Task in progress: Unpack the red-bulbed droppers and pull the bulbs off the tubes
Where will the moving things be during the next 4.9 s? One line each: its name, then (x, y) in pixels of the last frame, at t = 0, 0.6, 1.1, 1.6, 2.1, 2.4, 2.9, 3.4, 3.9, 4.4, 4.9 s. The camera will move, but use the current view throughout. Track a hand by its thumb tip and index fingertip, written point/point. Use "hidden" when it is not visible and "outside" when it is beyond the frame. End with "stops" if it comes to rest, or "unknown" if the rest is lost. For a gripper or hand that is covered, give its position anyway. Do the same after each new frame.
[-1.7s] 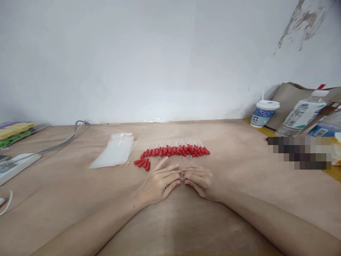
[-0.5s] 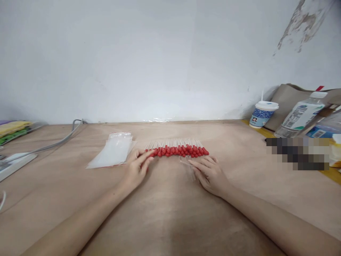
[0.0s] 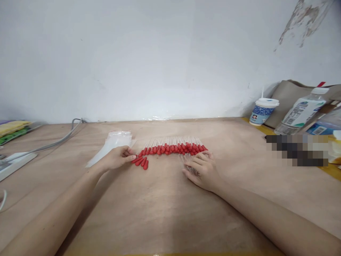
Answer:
red rubber dropper bulb: (140, 154) (140, 153) (157, 158) (173, 173) (176, 177) (176, 179) (174, 180) (172, 180) (158, 165) (137, 156) hidden
clear glass dropper tube: (147, 145) (147, 144) (172, 153) (183, 173) (181, 177) (181, 178) (181, 179) (182, 180) (190, 164) (197, 163) hidden
left hand: (138, 156)/(134, 155) (142, 152)/(138, 156) (155, 161)/(153, 161) (170, 175)/(171, 172) (175, 179)/(181, 173) (176, 181)/(180, 177) (174, 181)/(178, 179) (172, 182)/(177, 180) (156, 165)/(159, 162) (141, 152)/(135, 150) (145, 151)/(141, 153)
right hand: (185, 169)/(185, 167) (183, 174)/(184, 166) (195, 167)/(195, 156) (187, 176)/(181, 170) (183, 180)/(178, 173) (184, 179)/(178, 178) (186, 182)/(184, 183) (188, 183)/(184, 182) (197, 166)/(193, 164) (203, 163)/(200, 164) (195, 172)/(194, 167)

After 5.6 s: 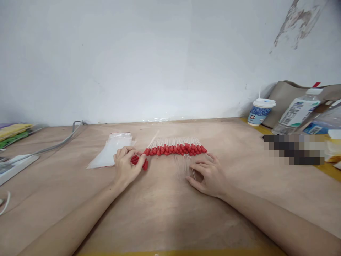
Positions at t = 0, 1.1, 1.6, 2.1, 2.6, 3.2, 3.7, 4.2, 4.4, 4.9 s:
red rubber dropper bulb: (145, 153) (170, 172) (170, 173) (166, 168) (165, 168) (172, 177) (176, 181) (174, 183) (173, 184) (162, 174)
clear glass dropper tube: (153, 139) (183, 166) (186, 165) (181, 159) (182, 169) (181, 177) (180, 181) (181, 183) (181, 183) (188, 168)
left hand: (143, 155)/(141, 156) (168, 174)/(167, 175) (168, 175)/(166, 177) (165, 170)/(163, 173) (163, 171)/(164, 170) (175, 180)/(179, 174) (175, 183)/(181, 179) (173, 185)/(178, 182) (172, 184)/(176, 183) (161, 174)/(165, 171)
right hand: (190, 177)/(190, 169) (184, 170)/(184, 156) (178, 173)/(174, 160) (189, 169)/(187, 165) (188, 173)/(185, 158) (183, 181)/(179, 174) (185, 181)/(182, 182) (186, 183)/(184, 186) (187, 183)/(184, 185) (196, 170)/(191, 168)

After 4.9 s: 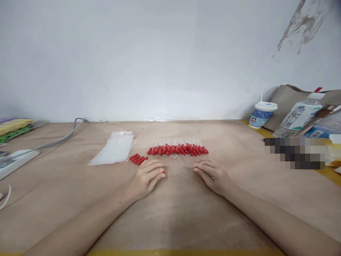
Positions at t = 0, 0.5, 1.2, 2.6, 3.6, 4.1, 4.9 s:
red rubber dropper bulb: (164, 172) (134, 149) (135, 154) hidden hidden hidden hidden
clear glass dropper tube: (190, 168) (189, 160) hidden hidden hidden hidden hidden
red rubber dropper bulb: hidden hidden hidden (170, 170) (178, 179) (177, 180) (161, 164)
clear glass dropper tube: hidden hidden hidden (183, 163) (182, 179) (182, 180) (190, 167)
left hand: (163, 173)/(167, 170) (136, 150)/(134, 149) (144, 150)/(141, 150) (168, 172)/(168, 171) (178, 178)/(182, 172) (176, 181)/(181, 180) (158, 163)/(161, 162)
right hand: (197, 170)/(193, 168) (195, 163)/(192, 164) (188, 173)/(187, 165) (191, 172)/(189, 154) (184, 179)/(178, 173) (186, 181)/(182, 182) (197, 171)/(193, 169)

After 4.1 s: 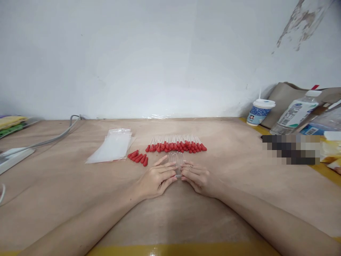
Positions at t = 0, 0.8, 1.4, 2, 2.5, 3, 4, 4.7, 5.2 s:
red rubber dropper bulb: (175, 177) (159, 161) (131, 147) hidden hidden hidden hidden hidden hidden
clear glass dropper tube: (181, 177) (188, 164) (186, 156) hidden hidden hidden hidden hidden hidden
red rubber dropper bulb: (148, 149) (148, 149) (148, 149) (148, 149) (148, 144) (175, 172) (178, 179) (177, 181) (173, 182)
clear glass dropper tube: hidden hidden (151, 140) (152, 141) (154, 137) (187, 173) (182, 178) (182, 182) (182, 182)
left hand: (174, 178)/(179, 177) (157, 161)/(160, 159) (135, 144)/(129, 147) (148, 149)/(145, 150) (148, 145)/(146, 146) (170, 173)/(170, 170) (178, 180)/(182, 175) (176, 183)/(181, 181) (168, 181)/(174, 180)
right hand: (184, 178)/(180, 178) (195, 168)/(191, 166) (191, 160)/(189, 161) (183, 172)/(183, 162) (188, 170)/(186, 155) (188, 175)/(183, 165) (185, 178)/(181, 177) (185, 183)/(183, 182) (192, 181)/(187, 179)

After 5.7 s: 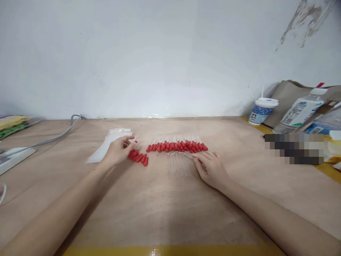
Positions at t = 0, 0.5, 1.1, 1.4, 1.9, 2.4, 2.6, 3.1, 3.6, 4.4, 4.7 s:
red rubber dropper bulb: (135, 142) (134, 149) hidden hidden hidden hidden hidden hidden hidden hidden hidden
red rubber dropper bulb: (149, 149) (149, 149) (148, 149) (144, 141) (173, 167) (174, 173) (176, 176) (178, 179) (176, 182) (160, 162) (133, 141)
clear glass dropper tube: hidden (152, 140) (152, 140) (148, 133) (184, 162) (185, 172) (182, 176) (182, 178) (182, 182) (193, 159) (190, 156)
left hand: (138, 143)/(136, 140) (140, 146)/(136, 147) (148, 149)/(145, 151) (142, 143)/(141, 145) (166, 169)/(169, 168) (174, 177)/(179, 162) (179, 181)/(183, 170) (177, 180)/(182, 178) (174, 183)/(179, 183) (157, 163)/(161, 160) (134, 143)/(135, 139)
right hand: (197, 160)/(192, 158) (186, 172)/(187, 166) (188, 179)/(186, 162) (189, 180)/(186, 162) (191, 172)/(187, 153) (188, 175)/(183, 171) (186, 178)/(180, 173) (185, 181)/(180, 178) (187, 184)/(185, 185) (200, 162)/(195, 160) (198, 161)/(193, 157)

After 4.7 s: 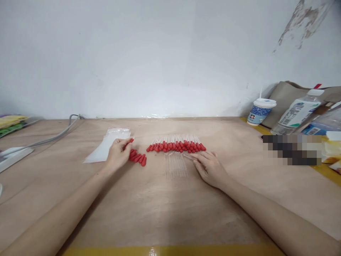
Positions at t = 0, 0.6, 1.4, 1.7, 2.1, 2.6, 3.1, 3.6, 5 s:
red rubber dropper bulb: (131, 141) (126, 148) (126, 150) (126, 150) (126, 150) (126, 150) (126, 150) (126, 150) hidden
red rubber dropper bulb: hidden hidden (157, 146) (157, 145) (149, 137) (170, 172) (174, 176) (175, 178) (126, 142)
clear glass dropper tube: hidden hidden hidden hidden (152, 129) (183, 170) (180, 176) (180, 177) (193, 154)
left hand: (132, 143)/(133, 139) (127, 143)/(127, 144) (160, 144)/(152, 146) (167, 148)/(157, 148) (151, 140)/(148, 142) (167, 175)/(167, 173) (176, 179)/(180, 171) (174, 180)/(181, 175) (126, 143)/(126, 139)
right hand: (196, 161)/(190, 157) (184, 171)/(185, 162) (189, 172)/(186, 155) (189, 173)/(186, 155) (190, 172)/(187, 154) (187, 176)/(182, 163) (184, 178)/(178, 172) (184, 180)/(176, 175) (198, 159)/(193, 154)

